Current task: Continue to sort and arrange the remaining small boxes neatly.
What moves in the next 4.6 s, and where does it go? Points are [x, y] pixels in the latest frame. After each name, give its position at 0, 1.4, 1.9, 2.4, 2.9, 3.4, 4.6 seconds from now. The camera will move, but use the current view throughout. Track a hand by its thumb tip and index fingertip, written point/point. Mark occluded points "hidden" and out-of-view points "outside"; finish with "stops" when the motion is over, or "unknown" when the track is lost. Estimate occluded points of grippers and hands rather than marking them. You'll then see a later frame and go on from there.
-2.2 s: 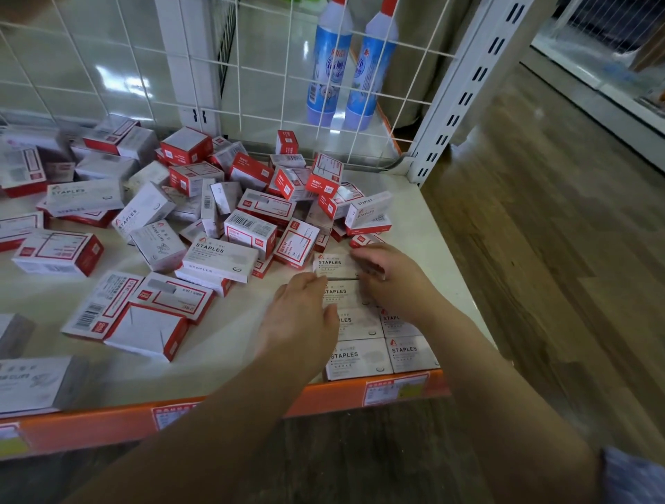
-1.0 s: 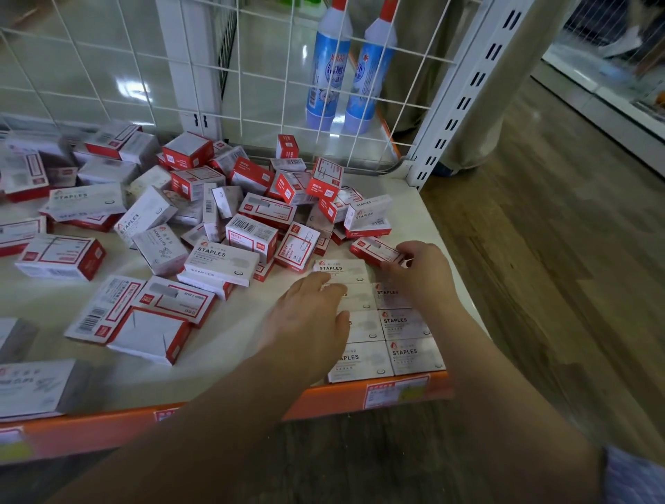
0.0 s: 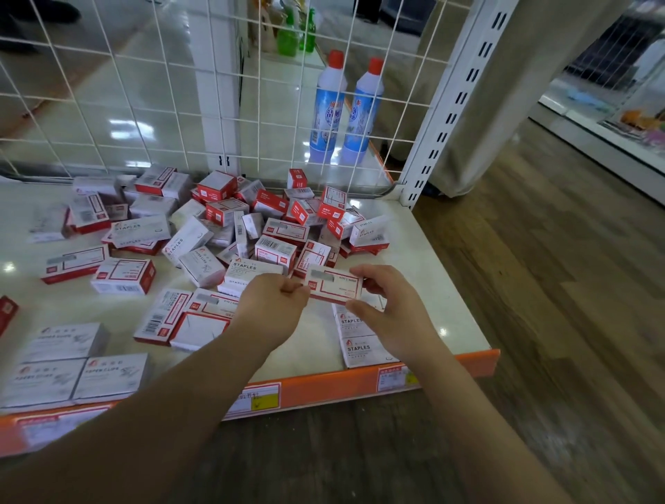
flat red and white staples box: [334, 285] [339, 277] [337, 291] [316, 292] [251, 338] [231, 370] [210, 366]
left hand: [301, 281]/[310, 290] [312, 287]/[315, 283] [312, 302]/[310, 297] [275, 286]/[278, 284] [174, 329]/[190, 316] [156, 369]/[174, 354] [185, 367]/[203, 335]
right hand: [344, 300]/[345, 266] [354, 288]/[347, 254] [355, 303]/[346, 269] [335, 303]/[330, 274] [269, 344]/[264, 314] [248, 373]/[243, 350] [230, 363]/[236, 342]

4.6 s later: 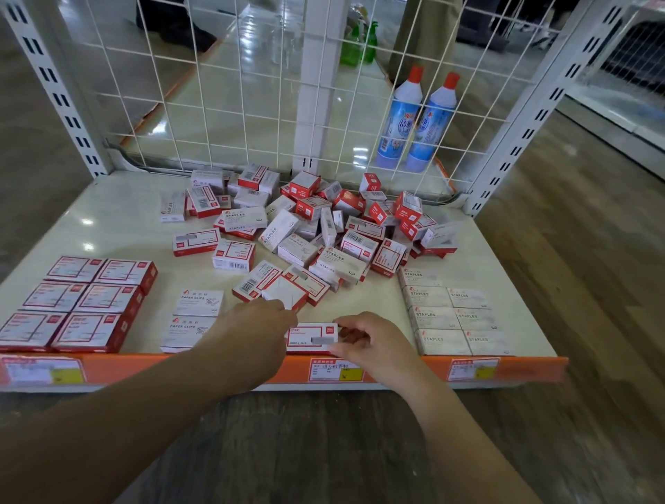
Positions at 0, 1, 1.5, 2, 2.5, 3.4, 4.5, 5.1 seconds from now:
red and white paper clip box: [285, 294] [285, 294] [284, 295] [285, 294] [270, 300] [268, 313] [252, 293] [183, 258]
left hand: [296, 334]/[305, 310] [302, 344]/[311, 317] [256, 306]/[267, 283] [238, 296]/[251, 264] [263, 295]/[271, 268] [257, 300]/[262, 295] [242, 299]/[252, 276] [138, 282]/[145, 255]
right hand: [328, 336]/[328, 320] [331, 319]/[324, 313] [288, 301]/[297, 281] [298, 291]/[301, 289] [294, 286]/[286, 293] [286, 300]/[277, 283] [271, 308]/[266, 270] [207, 267]/[212, 243]

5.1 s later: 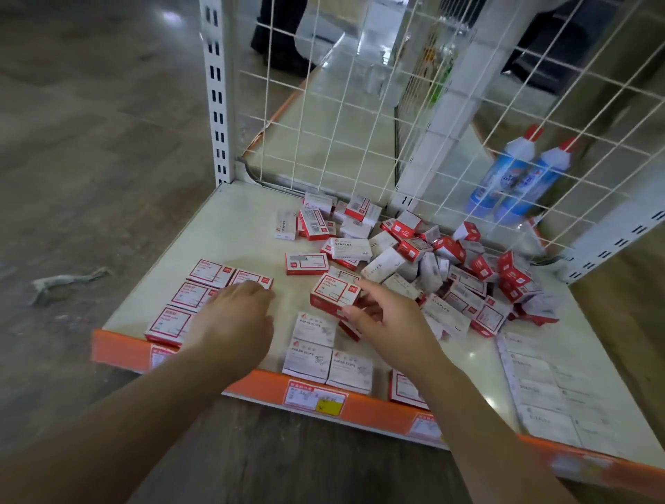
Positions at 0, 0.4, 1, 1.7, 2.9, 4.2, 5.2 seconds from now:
red and white paper clip box: [336, 294] [285, 263] [248, 247] [227, 255] stops
red and white paper clip box: hidden hidden hidden hidden [336, 290] [361, 295] [375, 321]
left hand: [274, 301]/[277, 275] [237, 279]/[241, 254] [233, 268]/[248, 258] [234, 272]/[248, 257] [298, 297]/[308, 282] [345, 294]/[344, 298] [366, 323]/[355, 305]
right hand: [342, 302]/[342, 277] [292, 269]/[294, 251] [253, 246]/[260, 233] [238, 253]/[231, 239] [326, 265]/[318, 251] [372, 309]/[376, 275] [391, 301]/[380, 285]

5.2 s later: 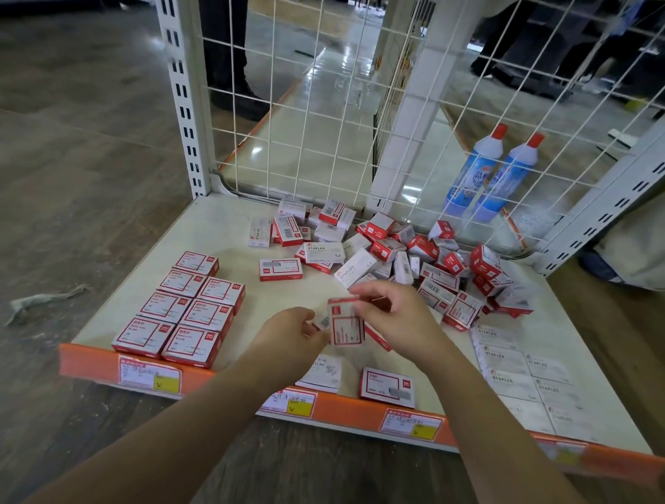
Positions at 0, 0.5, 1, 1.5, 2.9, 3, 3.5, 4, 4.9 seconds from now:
red and white paper clip box: [346, 321] [335, 296] [329, 311] [319, 300] [228, 268] [229, 268] [232, 268] [228, 267] [233, 271]
left hand: [331, 322]/[322, 306] [320, 302]/[321, 293] [309, 311]/[311, 291] [295, 306]/[292, 280] [207, 266]/[218, 253] [211, 267]/[222, 250] [212, 269]/[218, 254] [198, 267]/[196, 249] [232, 271]/[241, 250]
right hand: [354, 299]/[344, 284] [352, 298]/[350, 267] [336, 328]/[340, 293] [324, 317]/[332, 291] [239, 264]/[243, 268] [239, 266]/[242, 269] [241, 270]/[245, 254] [232, 273]/[235, 254] [287, 267]/[282, 245]

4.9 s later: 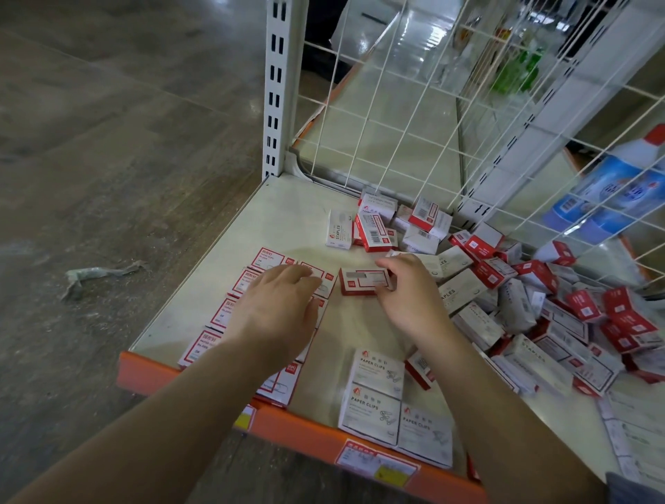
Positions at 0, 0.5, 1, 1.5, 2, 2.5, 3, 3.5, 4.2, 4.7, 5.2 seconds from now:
flat red and white staples box: [366, 281] [365, 289] [405, 304] [432, 339] [456, 372] [470, 391] [467, 356] [470, 374] [493, 385] [581, 442] [586, 475]
left hand: [320, 285]/[328, 256] [332, 295]/[333, 269] [359, 304]/[353, 274] [395, 321]/[388, 325] [413, 343]/[415, 367] [442, 358]/[424, 338] [433, 356]/[434, 347] [436, 369]/[433, 350] [445, 383]/[439, 348] [533, 449]/[522, 404] [556, 494]/[538, 441]
right hand: [376, 282]/[370, 251] [373, 296]/[374, 270] [410, 317]/[415, 285] [430, 352]/[440, 313] [475, 362]/[469, 326] [474, 351]/[467, 341] [486, 355]/[481, 313] [477, 390]/[475, 343] [507, 407]/[498, 353] [589, 462]/[584, 415] [608, 495]/[595, 440]

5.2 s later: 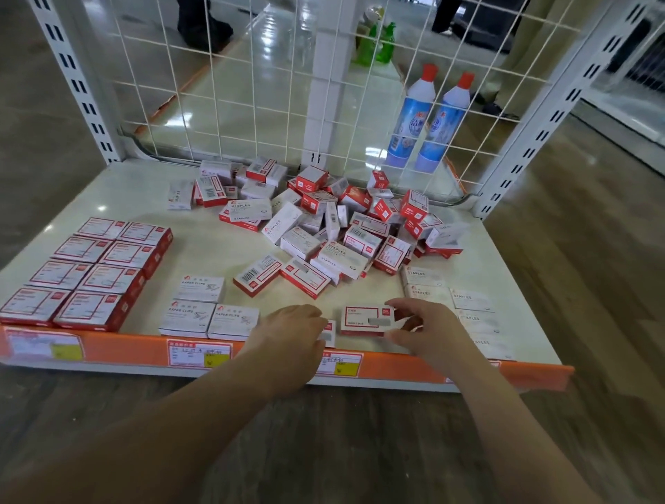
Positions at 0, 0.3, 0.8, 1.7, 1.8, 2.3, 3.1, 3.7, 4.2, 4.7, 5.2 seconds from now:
flat red and white staples box: [368, 320] [364, 327] stops
white staples box: [343, 260] [343, 260] [343, 260] [343, 260] [343, 260] [345, 258] [343, 283] [369, 292] [436, 288] [470, 282] [476, 275]
left hand: [334, 333]/[334, 308] [335, 334]/[331, 315] [332, 335]/[331, 314] [324, 305]/[328, 285] [320, 294]/[325, 279] [311, 284]/[314, 268] [325, 291]/[319, 282] [344, 304]/[337, 283] [382, 308]/[379, 281] [441, 302]/[439, 272] [461, 301]/[460, 274]
right hand: [385, 329]/[381, 298] [375, 334]/[376, 303] [357, 323]/[349, 304] [363, 279]/[366, 263] [359, 271]/[363, 258] [353, 267]/[356, 253] [360, 295]/[357, 260] [386, 304]/[378, 272] [452, 303]/[444, 272] [481, 295]/[477, 266] [488, 284]/[484, 260]

